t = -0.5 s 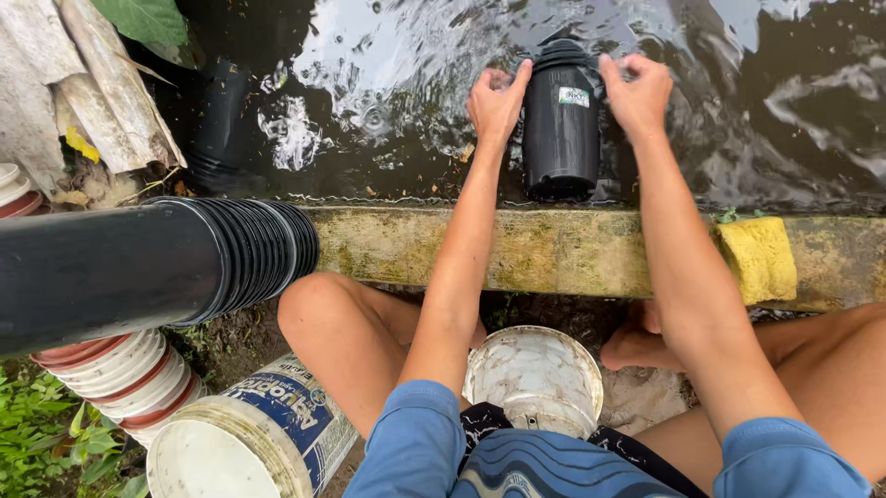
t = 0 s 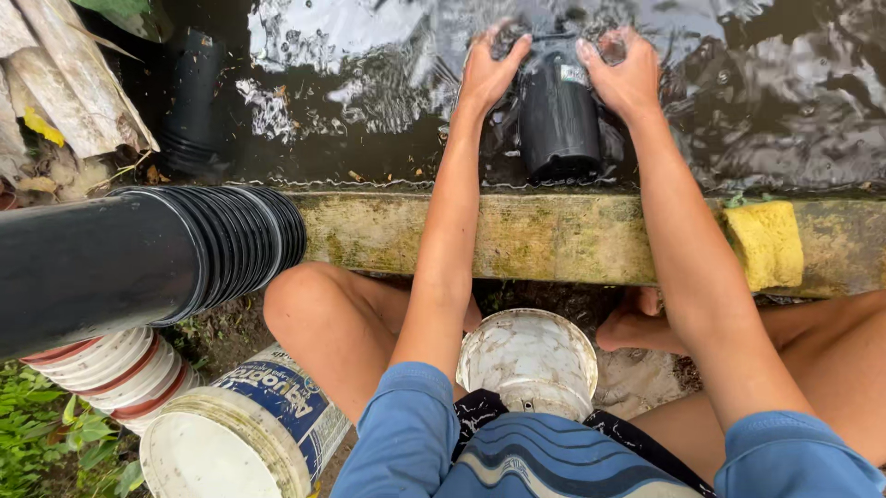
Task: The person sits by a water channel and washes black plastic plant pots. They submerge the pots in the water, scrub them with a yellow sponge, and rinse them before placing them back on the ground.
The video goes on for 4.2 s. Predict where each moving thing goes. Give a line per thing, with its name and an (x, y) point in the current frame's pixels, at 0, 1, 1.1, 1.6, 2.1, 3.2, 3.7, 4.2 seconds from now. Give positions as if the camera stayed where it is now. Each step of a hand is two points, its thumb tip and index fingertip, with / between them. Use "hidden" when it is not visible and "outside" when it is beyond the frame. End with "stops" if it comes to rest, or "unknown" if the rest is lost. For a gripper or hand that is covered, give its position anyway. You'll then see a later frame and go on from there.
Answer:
short stack of black plastic pots with label: (558, 108) (551, 83) (556, 80) (572, 80) (577, 82) (567, 58) (563, 44) (542, 32)
left hand: (527, 43)/(505, 27) (543, 54)/(529, 63) (554, 55)/(535, 57) (580, 42)/(558, 54) (576, 48)/(553, 61) (579, 43)/(566, 53) (578, 43)/(559, 61) (536, 14)/(534, 18)
right hand: (583, 48)/(604, 50) (563, 72)/(580, 71) (578, 67)/(587, 72) (590, 62)/(596, 53) (590, 67)/(595, 64) (577, 67)/(586, 60) (577, 64)/(590, 59) (572, 19)/(576, 14)

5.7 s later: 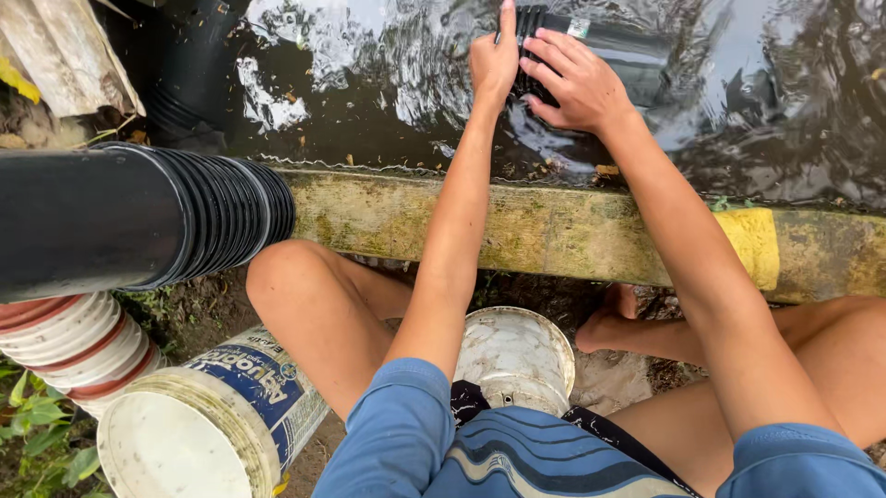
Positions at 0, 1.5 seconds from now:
short stack of black plastic pots with label: (574, 58) (556, 54)
left hand: (509, 7)/(511, 45) (540, 16)/outside
right hand: (529, 98)/(525, 63) (585, 52)/(603, 29)

